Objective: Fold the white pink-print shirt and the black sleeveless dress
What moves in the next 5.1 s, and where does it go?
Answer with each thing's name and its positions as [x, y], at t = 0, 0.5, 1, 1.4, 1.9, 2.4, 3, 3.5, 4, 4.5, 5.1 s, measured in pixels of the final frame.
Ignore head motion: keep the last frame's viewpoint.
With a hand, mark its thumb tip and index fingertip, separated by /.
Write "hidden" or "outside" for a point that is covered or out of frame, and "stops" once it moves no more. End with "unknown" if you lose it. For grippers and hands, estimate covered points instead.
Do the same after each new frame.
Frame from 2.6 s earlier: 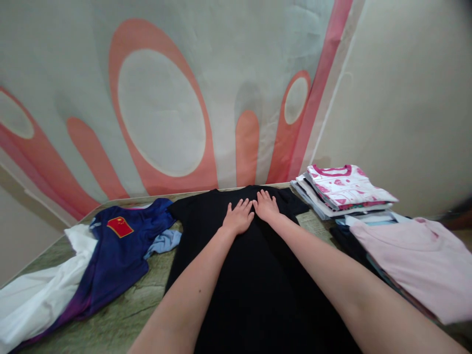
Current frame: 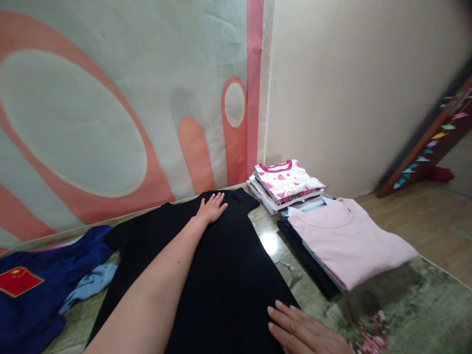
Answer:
black short-sleeved garment: [203, 270] [203, 270] [213, 273] [209, 277] [190, 283] [186, 281] [189, 287] [188, 291] [185, 291] [187, 288] [189, 290]
left hand: [227, 204]/[225, 194] [214, 201]/[213, 195] [257, 207]/[251, 201] [238, 199]/[238, 194] [194, 211]/[193, 208] [188, 205]/[187, 202] [183, 216]/[178, 208] [179, 218]/[179, 207] [184, 212]/[178, 195] [183, 220]/[177, 205] [182, 220]/[181, 210]

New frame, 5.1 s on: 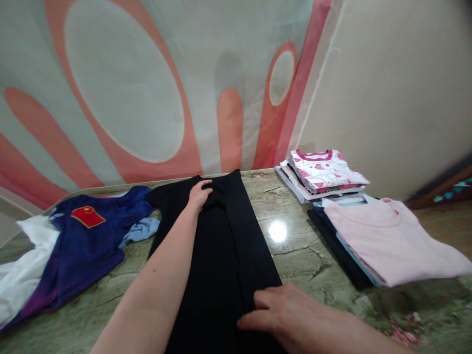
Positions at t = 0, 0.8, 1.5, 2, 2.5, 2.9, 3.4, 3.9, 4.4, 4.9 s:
black short-sleeved garment: [218, 252] [217, 254] [218, 251] [216, 251] [208, 255] [210, 252] stops
left hand: [212, 191]/[211, 182] [212, 190]/[209, 180] [209, 192]/[209, 178] [204, 189]/[201, 176] [237, 230]/[248, 233] [233, 276]/[247, 256] [242, 283]/[249, 279] [243, 318]/[249, 317] [262, 318]/[283, 320] [254, 292]/[258, 255]
right hand: [270, 330]/[245, 331] [264, 294]/[240, 300] [238, 175]/[241, 175] [243, 177]/[245, 176] [246, 208]/[243, 201] stops

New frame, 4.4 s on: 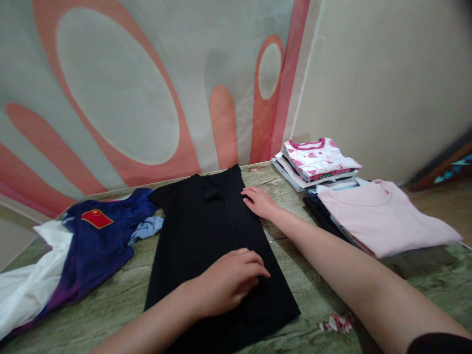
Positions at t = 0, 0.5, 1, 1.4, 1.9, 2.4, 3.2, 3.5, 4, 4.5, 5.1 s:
black short-sleeved garment: [209, 241] [209, 241] [209, 241] [209, 241] [209, 241] [214, 240] [217, 233] [216, 234] [214, 238] stops
left hand: [260, 291]/[279, 292] [254, 274]/[257, 241] [253, 275]/[258, 244] [259, 293]/[262, 248] [265, 317]/[271, 266] [236, 184]/[244, 179] [246, 176]/[243, 169] [220, 172]/[213, 164] [210, 180]/[205, 180] [207, 179]/[204, 175] [207, 183]/[200, 177]
right hand: [246, 200]/[241, 195] [246, 200]/[239, 195] [239, 216]/[236, 201] [231, 216]/[228, 201] [233, 220]/[234, 203] [233, 212]/[229, 202] [234, 208]/[226, 200] [231, 212]/[229, 198] [231, 213]/[228, 200] [226, 197]/[222, 194] [229, 200]/[220, 200]

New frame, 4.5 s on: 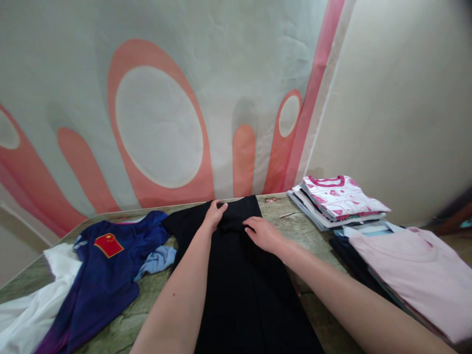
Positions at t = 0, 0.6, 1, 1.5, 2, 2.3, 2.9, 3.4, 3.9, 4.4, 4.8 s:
left hand: [226, 206]/[222, 202] [225, 211]/[218, 203] [220, 213]/[219, 205] [220, 210]/[218, 202] [228, 212]/[219, 204] [229, 210]/[225, 202] [228, 221]/[232, 209] [228, 220]/[231, 205] [252, 213]/[250, 195] [237, 220]/[239, 213] [237, 240]/[238, 228]
right hand: [248, 229]/[243, 226] [249, 233]/[241, 232] [250, 233]/[241, 228] [245, 237]/[237, 236] [247, 239]/[238, 242] [247, 240]/[237, 243] [248, 234]/[240, 227] [251, 236]/[241, 234] [260, 215]/[257, 212] [258, 222]/[255, 218] [258, 222]/[254, 219]

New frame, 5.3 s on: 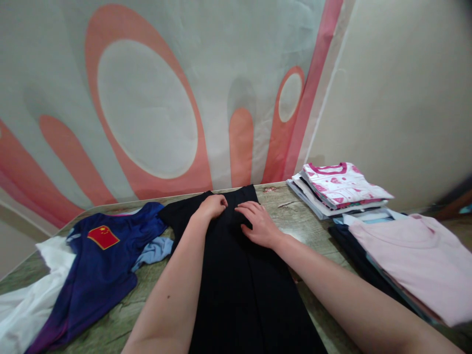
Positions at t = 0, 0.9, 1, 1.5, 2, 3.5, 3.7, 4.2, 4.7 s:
left hand: [225, 210]/[229, 209] [232, 201]/[236, 199] [231, 201]/[236, 199] [257, 219]/[253, 203] [251, 207]/[246, 207] [220, 197]/[221, 199] [216, 199]/[217, 198] [221, 199]/[216, 199] [236, 199]/[229, 194]
right hand: [245, 226]/[236, 211] [250, 211]/[244, 210] [259, 205]/[254, 202] [256, 206]/[257, 200] [259, 209]/[253, 199] [237, 226]/[234, 217] [234, 233]/[229, 227] [233, 239]/[226, 231] [234, 239]/[226, 235]

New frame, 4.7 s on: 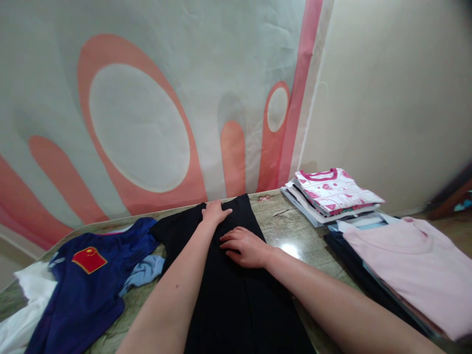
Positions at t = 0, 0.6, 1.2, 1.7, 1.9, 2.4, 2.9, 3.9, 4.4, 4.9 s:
left hand: [231, 211]/[223, 206] [231, 206]/[225, 208] [222, 217]/[218, 211] [224, 205]/[222, 202] [231, 205]/[229, 200] [235, 225]/[229, 215] [235, 232]/[233, 217] [231, 222]/[227, 208] [227, 236]/[228, 218] [228, 238]/[228, 226]
right hand: [229, 255]/[221, 251] [231, 254]/[222, 251] [231, 250]/[223, 248] [232, 254]/[221, 247] [234, 243]/[226, 245] [255, 213]/[253, 211] [250, 213]/[246, 211] [249, 212]/[244, 204] [250, 211]/[249, 213] [253, 220]/[250, 217]

